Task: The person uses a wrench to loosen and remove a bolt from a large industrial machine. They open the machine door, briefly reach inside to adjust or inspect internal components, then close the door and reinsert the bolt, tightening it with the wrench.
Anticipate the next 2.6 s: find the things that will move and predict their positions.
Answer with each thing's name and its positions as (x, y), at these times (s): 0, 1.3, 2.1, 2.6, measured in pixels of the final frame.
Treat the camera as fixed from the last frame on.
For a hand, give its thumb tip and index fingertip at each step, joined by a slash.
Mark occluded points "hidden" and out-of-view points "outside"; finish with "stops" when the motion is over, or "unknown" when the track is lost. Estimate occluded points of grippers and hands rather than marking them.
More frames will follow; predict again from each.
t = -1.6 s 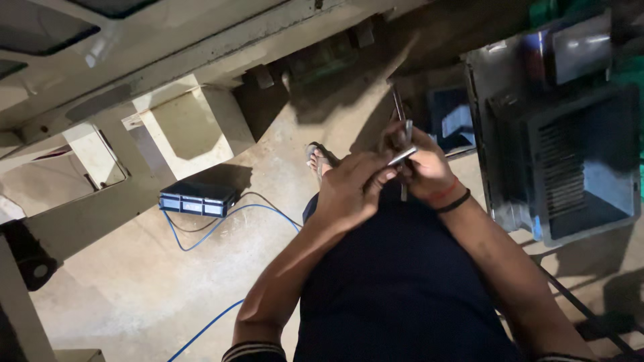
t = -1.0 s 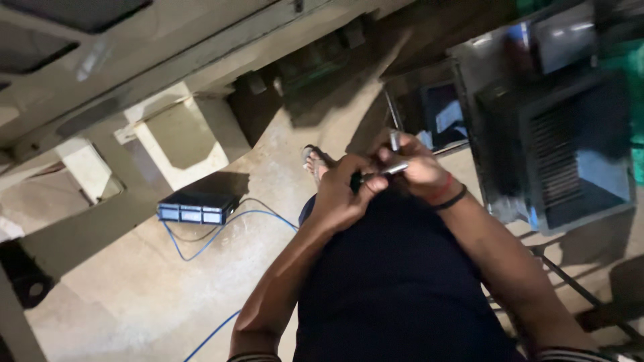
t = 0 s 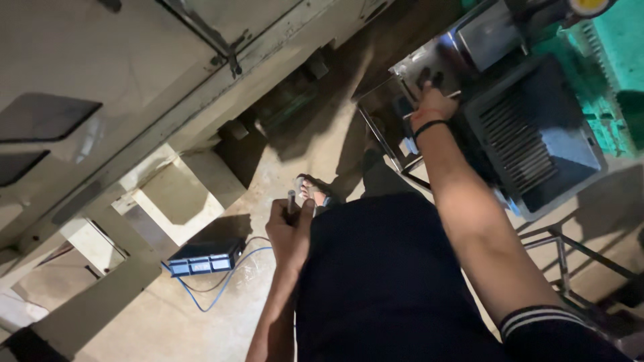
shiny steel rod: (292, 202) (341, 179) (375, 199) (418, 149)
shiny steel rod: (435, 104) (347, 178) (385, 196) (520, 230)
left hand: (308, 201)/(298, 214) (334, 217)/(338, 208) (383, 231)/(378, 214) (433, 159)/(430, 147)
right hand: (429, 80)/(443, 82) (331, 192)/(323, 188) (379, 218)/(364, 208) (501, 233)/(498, 219)

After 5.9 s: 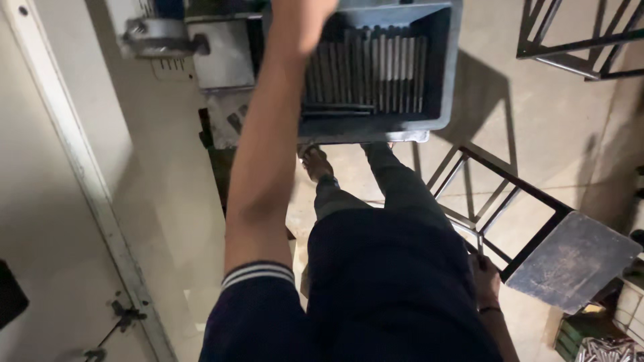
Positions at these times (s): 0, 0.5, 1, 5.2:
shiny steel rod: (480, 249) (494, 254) (504, 215) hidden
right hand: (470, 250)/(474, 250) (484, 252)/(487, 247) (488, 220)/(485, 218) (503, 207)/(500, 207)

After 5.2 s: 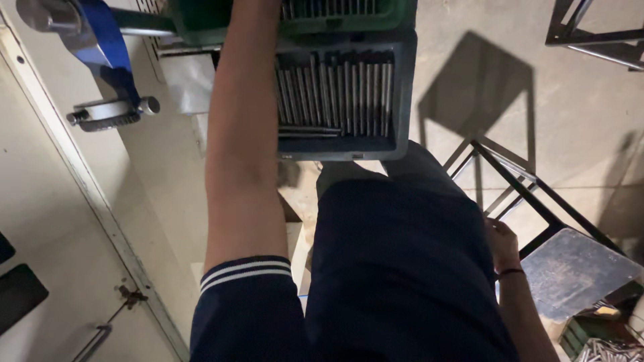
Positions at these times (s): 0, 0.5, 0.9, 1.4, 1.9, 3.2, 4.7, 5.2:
right hand: (484, 219)/(483, 218) (492, 219)/(491, 216) (503, 195)/(504, 187) (344, 110)/(343, 89) (338, 82)/(337, 49) (242, 182)/(237, 172) outside outside/(91, 350)

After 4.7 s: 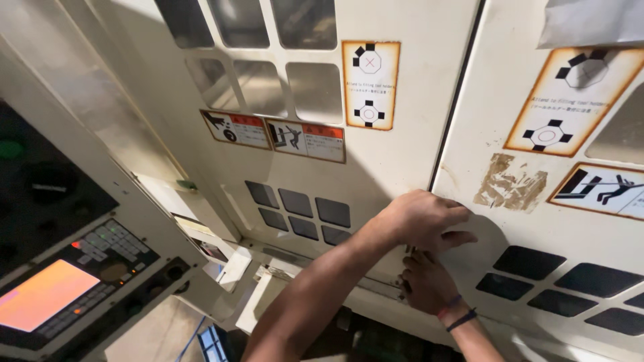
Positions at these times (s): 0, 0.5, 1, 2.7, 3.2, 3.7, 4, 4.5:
right hand: (401, 282)/(406, 279) (401, 286)/(418, 281) (400, 288)/(418, 283) (408, 292)/(419, 291) (407, 289)/(417, 284) (403, 284)/(415, 276) (400, 284)/(397, 262) (406, 284)/(409, 273)

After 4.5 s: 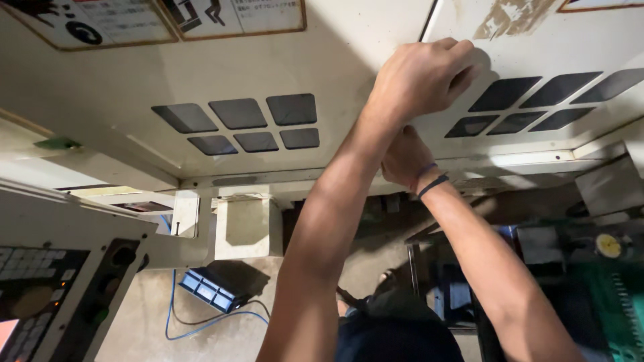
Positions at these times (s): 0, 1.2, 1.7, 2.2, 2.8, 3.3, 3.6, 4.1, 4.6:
left hand: (472, 72)/(459, 61) (473, 61)/(455, 61) (477, 63)/(456, 62) (482, 65)/(457, 64) (485, 62)/(457, 64) (483, 59)/(457, 63) stops

